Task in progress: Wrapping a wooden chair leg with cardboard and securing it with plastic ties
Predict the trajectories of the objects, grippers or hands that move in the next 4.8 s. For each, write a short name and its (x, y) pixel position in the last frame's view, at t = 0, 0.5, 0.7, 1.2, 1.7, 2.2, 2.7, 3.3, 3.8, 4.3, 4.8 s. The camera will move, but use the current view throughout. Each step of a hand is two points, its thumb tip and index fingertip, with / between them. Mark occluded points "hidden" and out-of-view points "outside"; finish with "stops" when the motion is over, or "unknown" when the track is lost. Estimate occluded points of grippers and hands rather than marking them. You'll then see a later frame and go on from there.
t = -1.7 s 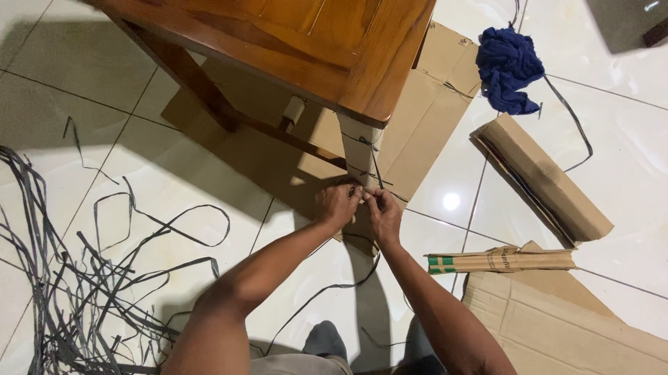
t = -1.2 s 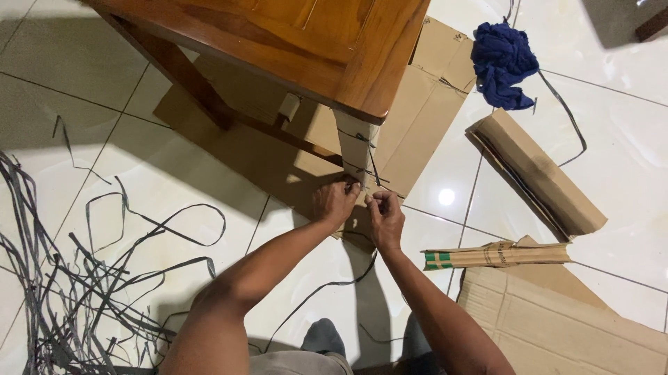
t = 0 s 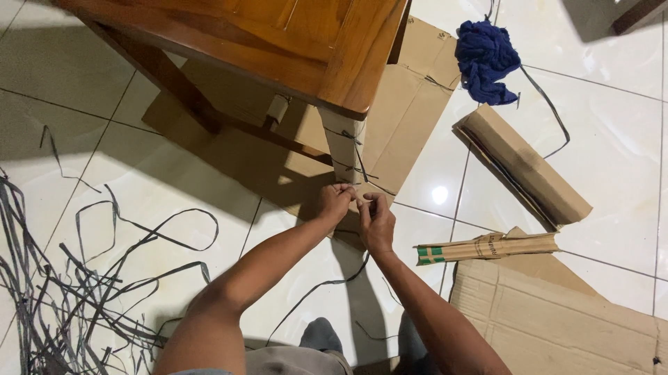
wooden chair: (273, 47) (273, 47) (273, 47) (273, 47) (273, 47) (257, 33) (287, 14) (295, 27) (293, 41) (276, 64) (278, 69)
large flat cardboard sheet: (309, 131) (309, 131) (309, 131) (309, 131) (309, 131) (309, 131) (323, 131) (320, 128) (309, 137) (303, 156) (305, 157)
black plastic tie: (357, 194) (357, 198) (356, 200) (360, 189) (381, 194) stops
left hand: (355, 193)/(356, 194) (351, 191)/(353, 197) (351, 193)/(351, 199) (342, 195)/(335, 195) (279, 169)/(280, 164) (197, 130)/(184, 115) (144, 45)/(108, 32) (136, 30)/(142, 35) (149, 96)/(141, 99) (162, 159)/(145, 164) (169, 173)/(175, 179)
right hand: (361, 202)/(366, 199) (356, 210)/(361, 207) (355, 214)/(360, 212) (382, 193)/(383, 192) (304, 130)/(348, 60) (322, 128)/(335, 77) (435, 44)/(458, 0) (455, 31)/outside (481, 23)/(473, 7) (484, 25)/(477, 27) (438, 71)/(496, 35)

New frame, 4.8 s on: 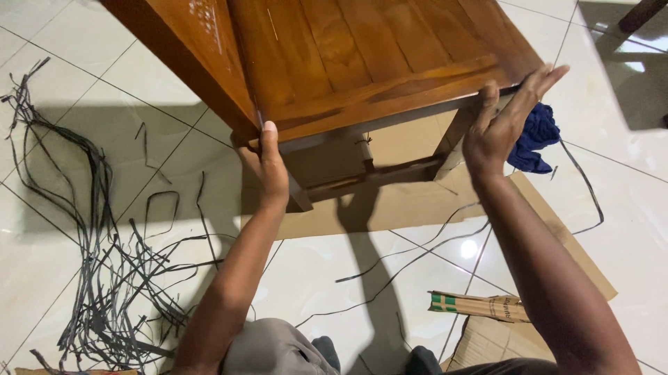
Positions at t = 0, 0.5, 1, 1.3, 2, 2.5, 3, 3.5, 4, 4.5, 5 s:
wooden chair: (360, 71) (350, 63) (352, 103) stops
large flat cardboard sheet: (360, 151) (358, 145) (378, 169) stops
rolled cardboard strip with green print: (488, 306) (488, 306) (488, 306) (488, 306) (530, 293) (541, 274) (509, 267) (479, 315) (435, 331) stops
plain folded cardboard piece: (564, 237) (564, 237) (564, 237) (564, 237) (564, 237) (564, 237) (564, 237) (553, 230) (565, 235) (550, 220) (432, 225)
stack of folded cardboard pieces: (546, 227) (546, 227) (546, 227) (546, 227) (546, 227) (546, 227) (546, 227) (546, 227) (548, 242) (499, 237) (499, 237)
left hand: (268, 132)/(265, 141) (303, 146)/(288, 151) (337, 206)/(304, 194) (393, 252)/(390, 248) (481, 299)/(510, 285) (491, 291)/(512, 272) (488, 290)/(495, 280) (461, 332)/(461, 314) (440, 301)/(438, 294) (460, 280)/(458, 270) (446, 269)/(435, 228)
right hand: (493, 88)/(547, 66) (512, 81)/(538, 47) (528, 152)/(539, 126) (523, 245)/(527, 224) (573, 360)/(574, 345) (561, 342)/(558, 325) (539, 293)/(537, 286) (579, 306)/(598, 293) (564, 292)/(588, 293) (527, 289)/(564, 278) (435, 295)/(444, 258)

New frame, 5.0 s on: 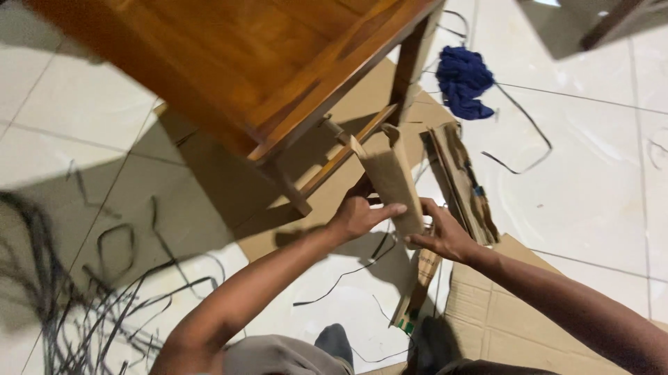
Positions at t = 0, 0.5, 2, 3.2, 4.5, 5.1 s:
plain folded cardboard piece: (391, 179) (274, 198) (264, 185) (267, 194) (261, 164) (261, 164)
pile of black plastic ties: (78, 312) (78, 312) (78, 312) (78, 312) (78, 312) (46, 335)
left hand: (405, 211)/(391, 178) (283, 214)/(263, 234) (296, 183)/(291, 179) (277, 207)/(289, 207) (178, 287)/(169, 264) (180, 280)/(174, 267)
right hand: (406, 241)/(408, 206) (294, 220)/(300, 197) (274, 206)/(271, 190) (306, 203)/(304, 200) (367, 248)/(359, 239) (346, 239)/(337, 234)

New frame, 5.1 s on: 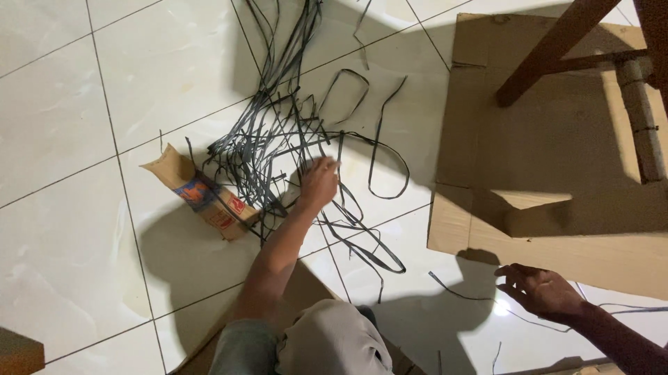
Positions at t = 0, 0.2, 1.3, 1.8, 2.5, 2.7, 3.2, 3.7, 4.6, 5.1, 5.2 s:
plain folded cardboard piece: outside outside outside outside outside outside outside outside outside (619, 241) (593, 225)
black plastic tie: hidden hidden hidden (289, 177) (339, 147) (395, 133) (520, 231) (566, 268) (549, 232) (634, 258) (636, 242)
pile of black plastic ties: (271, 156) (268, 156) (310, 180) (306, 179) (346, 222) stops
left hand: (335, 177)/(339, 162) (341, 181)/(336, 162) (339, 215)/(330, 219) (297, 188)/(295, 179) (340, 154)/(337, 150) (392, 151)/(388, 147) (504, 234)/(499, 228) (505, 256)/(523, 233) (540, 224)/(533, 227) (574, 227)/(525, 221) (588, 231)/(544, 205)
right hand: (505, 290)/(500, 275) (506, 291)/(502, 278) (516, 275)/(503, 264) (514, 281)/(511, 268) (514, 286)/(510, 272) (497, 271)/(495, 259) (548, 246)/(555, 224) (627, 276)/(623, 275) (614, 278)/(621, 261) (657, 264)/(651, 271) outside

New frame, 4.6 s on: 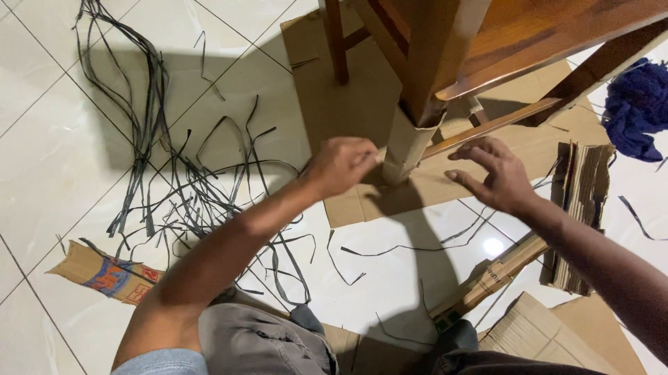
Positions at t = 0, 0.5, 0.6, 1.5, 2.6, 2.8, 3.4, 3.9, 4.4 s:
plain folded cardboard piece: (407, 146) (409, 140) (407, 139) (414, 118) (406, 136) (405, 138) (409, 136) (414, 127) (414, 127)
black plastic tie: (384, 159) (444, 152) (451, 142) (422, 141) (390, 113) (389, 116) (400, 135) (414, 141) (414, 146)
left hand: (375, 156)/(374, 160) (394, 147)/(367, 159) (415, 147)/(387, 143) (421, 137)/(403, 121) (380, 124)/(385, 113) (371, 125)/(370, 127) (394, 137)/(389, 151) (397, 144)/(398, 144) (405, 144)/(408, 145)
right hand: (449, 174)/(451, 161) (463, 150)/(463, 157) (497, 122)/(496, 136) (415, 140)/(423, 132) (401, 136)/(414, 119) (406, 133)/(419, 117) (406, 131)/(424, 113) (424, 139)/(445, 126) (419, 155)/(419, 154)

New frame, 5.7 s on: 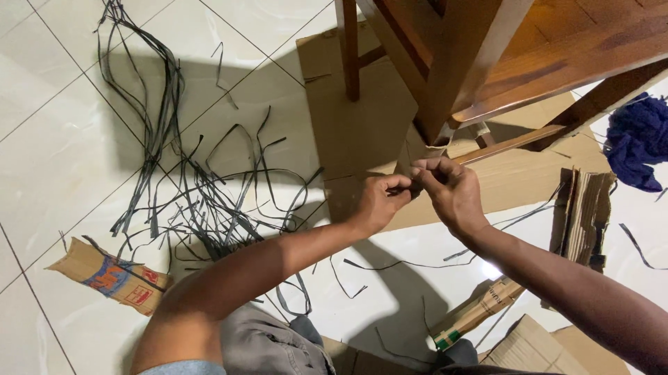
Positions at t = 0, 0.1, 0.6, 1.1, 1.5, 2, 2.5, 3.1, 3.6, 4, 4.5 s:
black plastic tie: (415, 183) (417, 182) (416, 177) (417, 172) (414, 170) (418, 169) (414, 170) (416, 170) (413, 170) (414, 169) (419, 162)
left hand: (413, 194)/(416, 187) (411, 191)/(416, 180) (414, 178)/(415, 176) (411, 176)/(411, 176) (397, 169)/(413, 163) (407, 173)/(410, 170) (405, 171)/(408, 170) (406, 174)/(409, 173) (405, 166)/(401, 160) (403, 169)/(401, 167) (392, 158)/(391, 163)
right hand: (414, 172)/(415, 168) (418, 172)/(416, 170) (422, 188)/(420, 184) (422, 179)/(421, 173) (419, 176)/(425, 175) (422, 171)/(430, 169) (422, 175)/(423, 176) (423, 172)/(424, 168) (421, 177)/(422, 177) (422, 176)/(426, 172) (439, 165)/(444, 162)

